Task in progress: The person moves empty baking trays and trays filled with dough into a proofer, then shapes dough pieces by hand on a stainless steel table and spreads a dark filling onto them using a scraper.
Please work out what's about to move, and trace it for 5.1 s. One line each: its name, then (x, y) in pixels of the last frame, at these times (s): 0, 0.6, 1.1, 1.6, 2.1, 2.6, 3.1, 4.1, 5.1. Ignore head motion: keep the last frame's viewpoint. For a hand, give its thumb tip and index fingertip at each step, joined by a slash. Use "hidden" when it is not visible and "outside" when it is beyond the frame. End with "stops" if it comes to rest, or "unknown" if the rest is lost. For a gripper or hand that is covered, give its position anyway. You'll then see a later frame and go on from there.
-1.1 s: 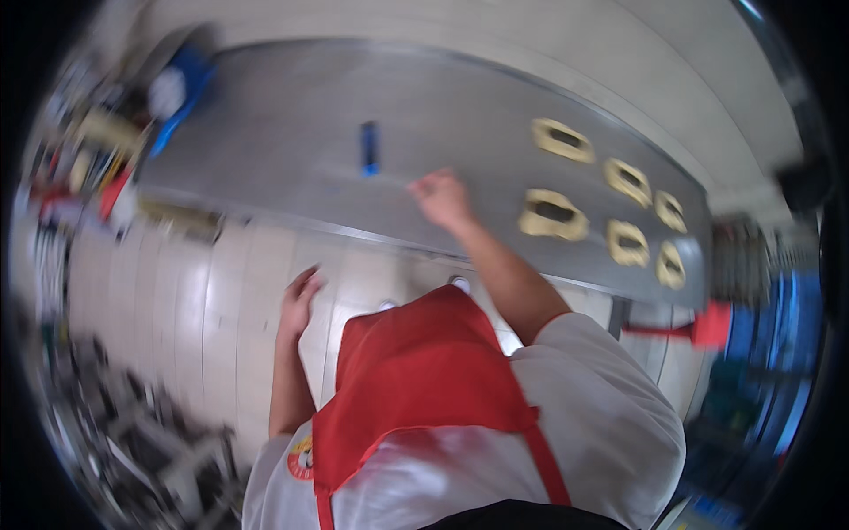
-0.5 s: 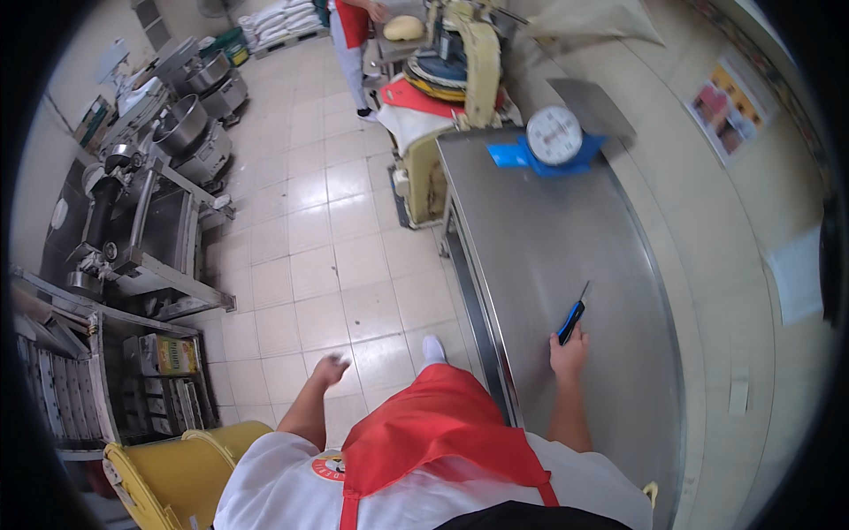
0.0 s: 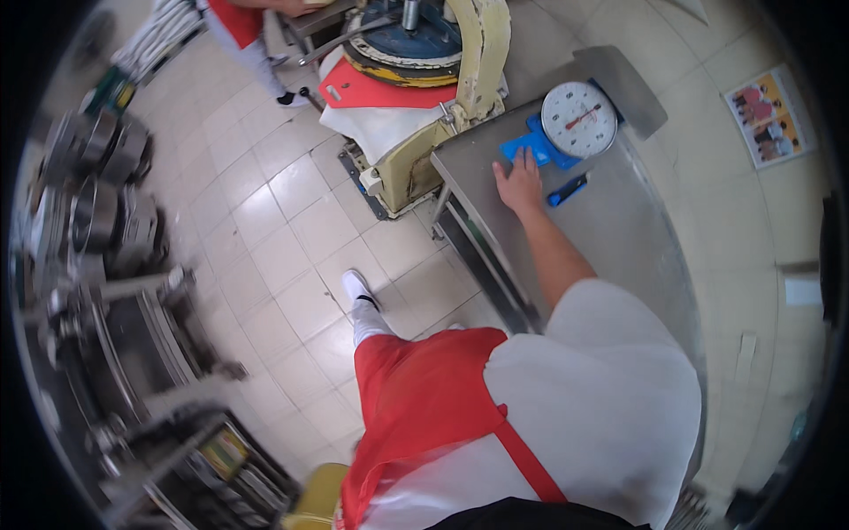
blue plastic scraper: (525, 148) (499, 237) (487, 488) outside outside outside (651, 514) (643, 522) (661, 501)
left hand: (358, 434)/(363, 434) (283, 166)/(286, 161) (450, 324)/(467, 315) (438, 340)/(442, 328) (537, 429)/(531, 425) (621, 520)/(624, 517) (632, 510)/(640, 504) stops
right hand: (497, 177)/(520, 160) (506, 247)/(512, 247) (493, 486)/(507, 468) outside outside outside (644, 513)/(651, 508) (636, 522)/(641, 516) (656, 497)/(659, 492)

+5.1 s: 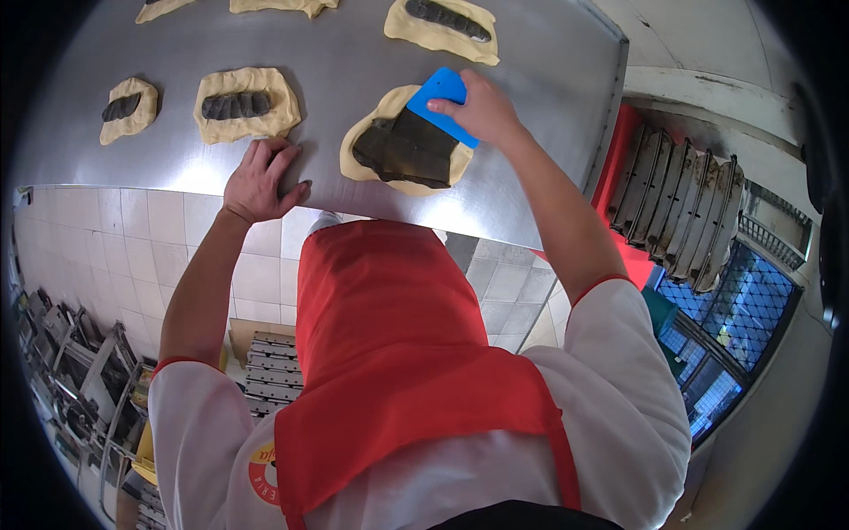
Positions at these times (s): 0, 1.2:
blue plastic scraper: (444, 105) (427, 196)
right hand: (431, 106)/(458, 94) (419, 224)/(417, 182)

